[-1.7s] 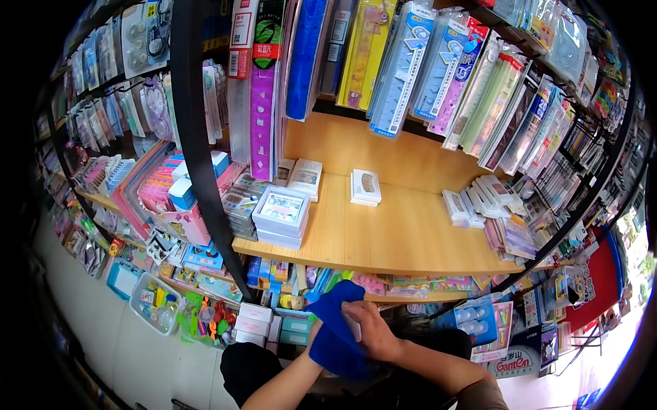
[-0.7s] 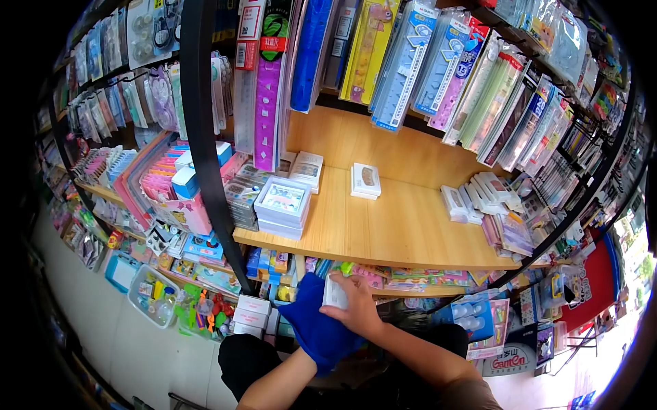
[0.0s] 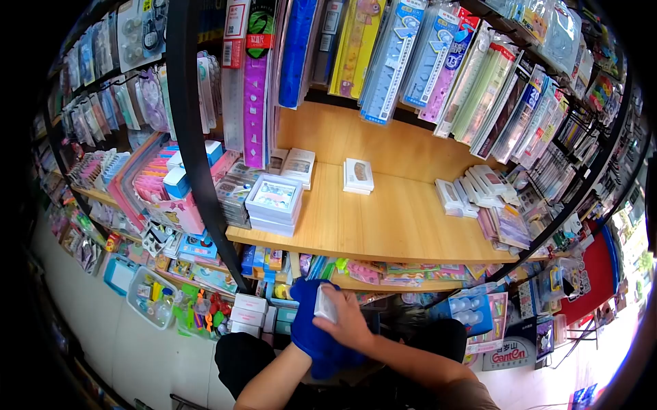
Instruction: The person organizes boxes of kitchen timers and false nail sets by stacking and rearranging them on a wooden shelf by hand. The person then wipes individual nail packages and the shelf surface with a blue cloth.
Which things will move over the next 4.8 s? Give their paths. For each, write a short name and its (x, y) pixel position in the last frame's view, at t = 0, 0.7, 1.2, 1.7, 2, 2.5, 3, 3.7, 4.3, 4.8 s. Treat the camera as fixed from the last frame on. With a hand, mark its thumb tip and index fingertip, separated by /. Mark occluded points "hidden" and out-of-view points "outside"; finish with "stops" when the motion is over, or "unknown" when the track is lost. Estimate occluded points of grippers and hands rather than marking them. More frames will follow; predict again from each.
blue cloth: (314, 330) (309, 317) (319, 320) (326, 324) (331, 325) (320, 312) (291, 296) (290, 304) (295, 300) (322, 297)
white false nail box: (325, 304) (327, 316) (342, 289) (353, 272) (355, 274) (339, 259) (326, 297) (360, 228) (360, 170) (360, 169)
left hand: (324, 300)/(340, 290) (321, 298)/(336, 284) (349, 301)/(345, 280) (363, 312)/(347, 281) (364, 308)/(343, 281) (347, 289)/(340, 279) (296, 275)/(306, 270) (320, 293)/(298, 285) (324, 282)/(305, 277) (348, 294)/(340, 284)
right hand: (314, 323)/(326, 289) (319, 315)/(332, 285) (332, 291)/(353, 259) (342, 275)/(365, 247) (369, 259)/(372, 244) (363, 250)/(357, 243) (332, 290)/(333, 274) (376, 204)/(373, 200) (366, 154)/(385, 157) (396, 176)/(420, 166)

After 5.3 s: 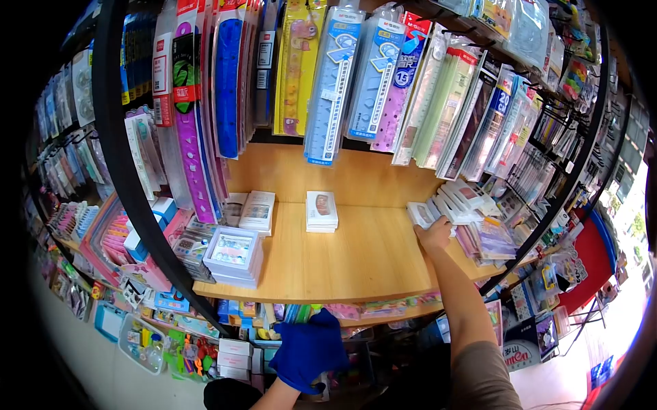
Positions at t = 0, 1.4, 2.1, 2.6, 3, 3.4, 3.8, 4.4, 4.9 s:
blue cloth: (308, 351) (287, 361) (276, 361) (274, 358) (267, 361) (266, 363) (272, 370) (277, 356) (275, 356)
white false nail box: (422, 215) (327, 338) (311, 342) (313, 344) (311, 340) (310, 336) (308, 332) (310, 332) (301, 349)
left hand: (339, 348)/(323, 331) (326, 343)/(323, 324) (309, 342)/(299, 331) (297, 338)/(295, 338) (288, 337)/(293, 334) (303, 347)/(293, 330) (309, 352)/(293, 330) (301, 333)/(296, 319) (301, 340)/(310, 331)
right hand: (416, 227)/(442, 221) (349, 358)/(358, 327) (336, 361)/(334, 333) (337, 363)/(333, 333) (336, 360)/(340, 324) (337, 355)/(338, 312) (325, 357)/(329, 306) (305, 354)/(308, 307) (293, 371)/(298, 335)

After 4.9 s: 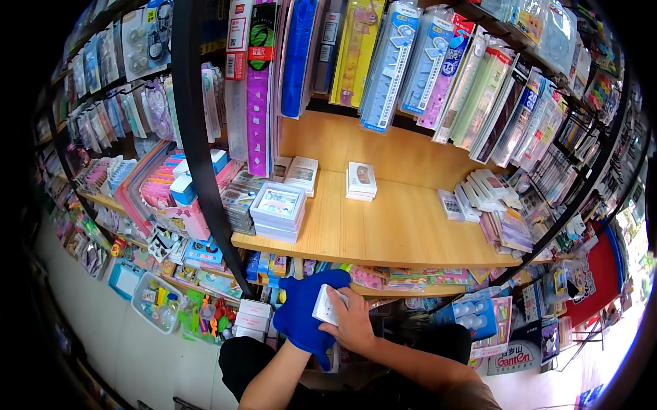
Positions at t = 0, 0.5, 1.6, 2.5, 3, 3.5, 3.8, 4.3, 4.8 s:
blue cloth: (304, 311) (306, 309) (317, 321) (328, 327) (319, 320) (327, 312) (322, 300) (328, 304) (336, 308)
white false nail box: (330, 305) (328, 325) (337, 294) (328, 285) (343, 283) (368, 169) stops
left hand: (332, 296)/(341, 289) (334, 292)/(348, 293) (356, 305)/(353, 282) (348, 295)/(341, 281) (343, 287)/(345, 276) (339, 297)/(339, 290) (351, 293)/(344, 282) (367, 305)/(357, 283) (364, 305)/(361, 294)
right hand: (320, 327)/(331, 290) (323, 347)/(328, 310) (336, 279)/(342, 272) (353, 320)/(351, 306) (356, 275)/(358, 271) (381, 159)/(378, 166) (375, 165)/(375, 174) (390, 171)/(406, 173) (443, 213)/(469, 210)

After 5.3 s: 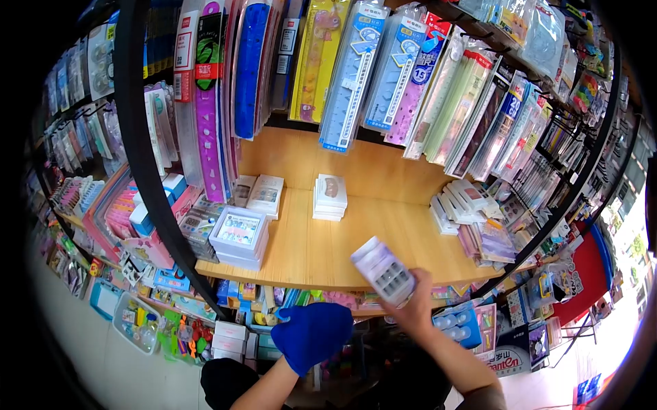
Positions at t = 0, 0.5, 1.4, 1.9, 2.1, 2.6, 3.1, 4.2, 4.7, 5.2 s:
blue cloth: (312, 333) (294, 341) (284, 342) (296, 344) (296, 350) (293, 339) (294, 341) (291, 345) (322, 309) (283, 327)
lilac box of dark false nails: (383, 272) (323, 323) (315, 354) (332, 367) (333, 365) (361, 342) (331, 339) (319, 342) (314, 324) (296, 333)
left hand: (341, 334)/(340, 324) (313, 314)/(306, 305) (288, 313)/(304, 319) (320, 333)/(320, 330) (321, 341)/(320, 335) (311, 326)/(308, 325) (306, 322)/(302, 319) (304, 318)/(309, 318) (295, 321)/(311, 306) (267, 312)/(309, 303)
right hand: (382, 300)/(410, 271) (348, 309)/(324, 307) (319, 348)/(304, 342) (330, 340)/(311, 356) (334, 340)/(315, 356) (392, 321)/(341, 321) (340, 336)/(322, 328) (330, 329)/(315, 331) (310, 332)/(323, 310) (298, 345)/(281, 332)

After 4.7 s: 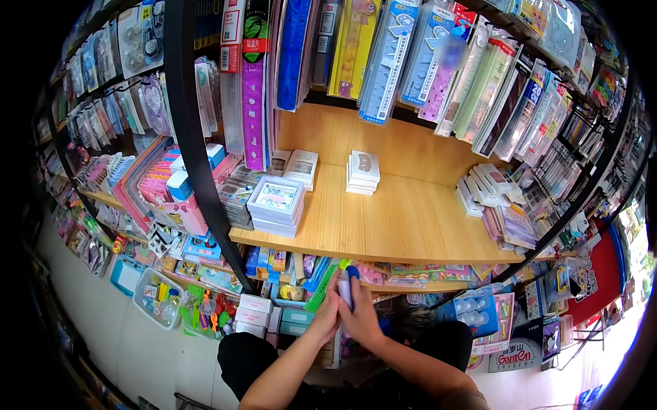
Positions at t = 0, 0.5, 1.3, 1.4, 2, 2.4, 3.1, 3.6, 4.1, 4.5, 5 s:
blue cloth: (353, 277) (315, 292) (331, 290) (325, 301) (375, 323) (413, 242) (405, 224) stops
lilac box of dark false nails: (344, 291) (326, 299) (320, 295) (315, 289) (309, 294) (311, 293) (327, 287) (354, 191) (289, 149) (289, 160) (299, 163)
left hand: (327, 287)/(341, 276) (299, 277)/(340, 271) (298, 279)/(332, 269) (288, 278)/(320, 265) (271, 277)/(314, 262) (282, 270)/(314, 260) (319, 281)/(307, 266) (309, 278)/(312, 272) stops
right hand: (340, 299)/(354, 278) (327, 311)/(312, 297) (320, 313)/(320, 290) (318, 329)/(312, 307) (378, 320)/(381, 315) (428, 205)/(437, 193) (371, 255)/(372, 246) (368, 218)/(364, 224) (294, 157)/(296, 163) (291, 159)/(294, 156) (309, 167)/(316, 168)

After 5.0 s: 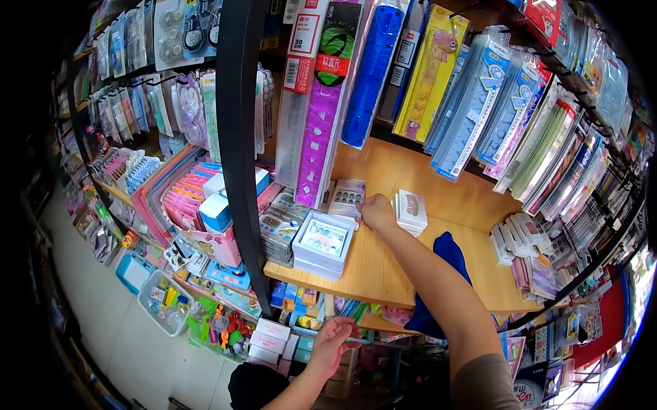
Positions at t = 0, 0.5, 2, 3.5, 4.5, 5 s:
blue cloth: (447, 275) (447, 275) (447, 275) (384, 335) (415, 348) (417, 336)
white box of pink false nails: hidden hidden (405, 336) (361, 354) (385, 343) (386, 350)
left hand: (348, 327)/(351, 321) (347, 325)/(351, 320) (361, 315)/(402, 311) (347, 332)/(375, 323) (353, 334)/(376, 318) (374, 345)/(382, 331)
right hand: (356, 205)/(363, 205) (393, 211)/(399, 210) (422, 357)/(450, 315) (373, 317)/(373, 314) (425, 337)/(433, 323) (431, 322)/(418, 317)

